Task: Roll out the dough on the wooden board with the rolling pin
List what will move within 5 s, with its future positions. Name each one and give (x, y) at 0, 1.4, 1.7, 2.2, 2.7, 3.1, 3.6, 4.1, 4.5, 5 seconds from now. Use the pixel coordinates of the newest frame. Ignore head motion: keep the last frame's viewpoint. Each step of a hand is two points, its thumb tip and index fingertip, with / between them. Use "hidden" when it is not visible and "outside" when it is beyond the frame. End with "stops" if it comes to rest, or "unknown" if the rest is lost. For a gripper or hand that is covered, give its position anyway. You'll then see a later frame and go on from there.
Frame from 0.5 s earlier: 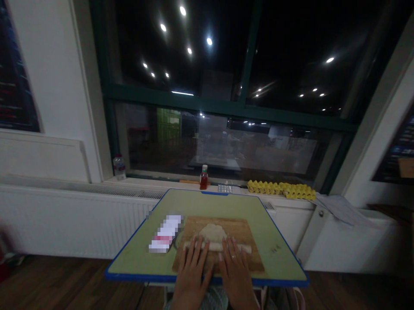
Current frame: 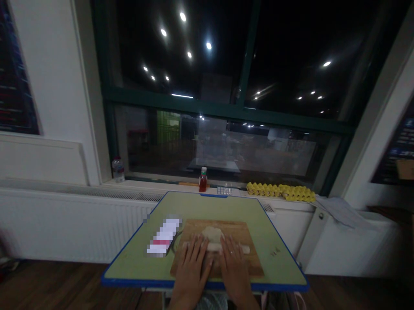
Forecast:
wooden rolling pin: (216, 247) (216, 245) (216, 239) (216, 237) (216, 237) (216, 237) (215, 237) (215, 237) (216, 237) (215, 244)
left hand: (209, 258)/(209, 237) (208, 259)/(209, 238) (211, 241)/(209, 226) (210, 236)/(210, 228) (210, 237)/(211, 230) (209, 237)/(211, 231) (209, 237)/(211, 231) (209, 236)/(211, 233) (208, 236)/(210, 232) (210, 252)/(209, 236)
right hand: (222, 251)/(220, 237) (222, 251)/(219, 237) (221, 235)/(219, 227) (223, 234)/(220, 228) (224, 235)/(220, 229) (222, 234)/(219, 229) (222, 232)/(219, 230) (223, 233)/(219, 230) (222, 232)/(219, 230) (220, 249)/(220, 235)

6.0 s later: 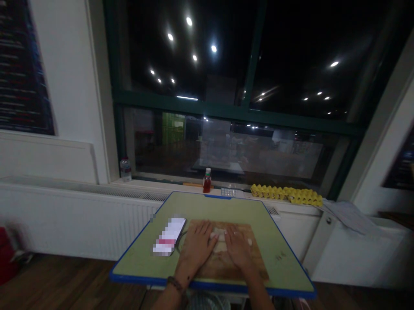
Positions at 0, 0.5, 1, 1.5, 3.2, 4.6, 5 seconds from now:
wooden rolling pin: (221, 239) (220, 242) (221, 251) (221, 239) (221, 248) (220, 246) (220, 241)
left hand: (214, 236)/(214, 225) (214, 246)/(213, 234) (213, 274)/(213, 250) (214, 231)/(210, 227) (211, 242)/(209, 231) (206, 239)/(208, 229) (207, 231)/(208, 223)
right hand: (227, 235)/(225, 227) (229, 241)/(226, 231) (231, 264)/(228, 247) (229, 238)/(226, 230) unknown

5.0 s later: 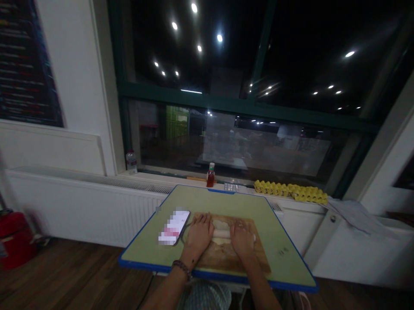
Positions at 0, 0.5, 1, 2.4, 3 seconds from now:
left hand: (210, 224)/(211, 216) (210, 227)/(213, 221) (210, 226)/(213, 224) (208, 234)/(211, 226) (210, 223)/(211, 216)
right hand: (235, 227)/(235, 221) (236, 230)/(234, 224) (235, 230)/(233, 225) (235, 237)/(232, 227) (233, 226)/(232, 221)

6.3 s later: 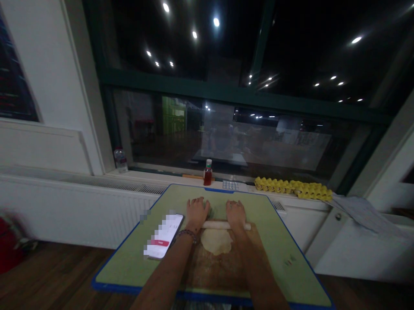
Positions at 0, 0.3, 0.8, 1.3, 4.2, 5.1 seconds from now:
wooden rolling pin: (219, 225) (219, 224) (219, 223) (219, 223) (220, 232) (219, 234)
left hand: (207, 202)/(205, 200) (207, 200)/(204, 199) (207, 199)/(204, 198) (208, 200)/(204, 201) (209, 222)/(209, 222) (212, 225)/(210, 216)

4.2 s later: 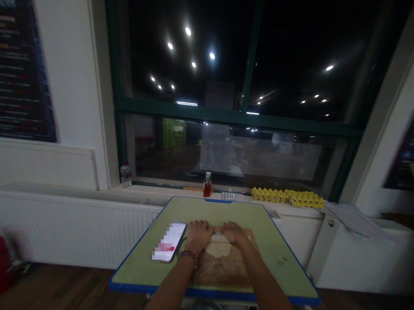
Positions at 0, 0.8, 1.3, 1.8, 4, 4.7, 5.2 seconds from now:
wooden rolling pin: (220, 239) (219, 241) (219, 242) (219, 244) (220, 248) (220, 244) (220, 242)
left hand: (210, 229)/(210, 230) (212, 232)/(210, 225) (215, 229)/(214, 222) (214, 230)/(214, 218) (215, 234)/(215, 222) (215, 226)/(209, 218) (215, 221)/(210, 219)

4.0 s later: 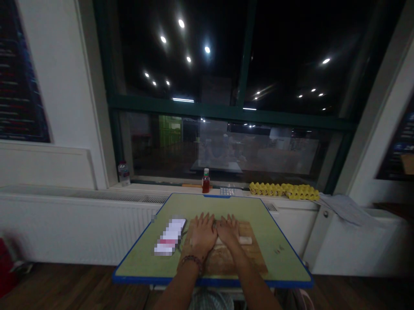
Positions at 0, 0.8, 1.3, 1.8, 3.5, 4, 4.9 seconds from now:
left hand: (213, 227)/(213, 217) (214, 220)/(208, 213) (214, 215)/(209, 214) (213, 211)/(211, 211) (213, 211)/(211, 211) (215, 217)/(211, 216) (214, 224)/(213, 221)
right hand: (219, 223)/(220, 219) (223, 213)/(223, 212) (223, 210)/(222, 211) (226, 206)/(222, 206) (222, 208)/(219, 211) (220, 216)/(219, 216) (220, 224)/(218, 222)

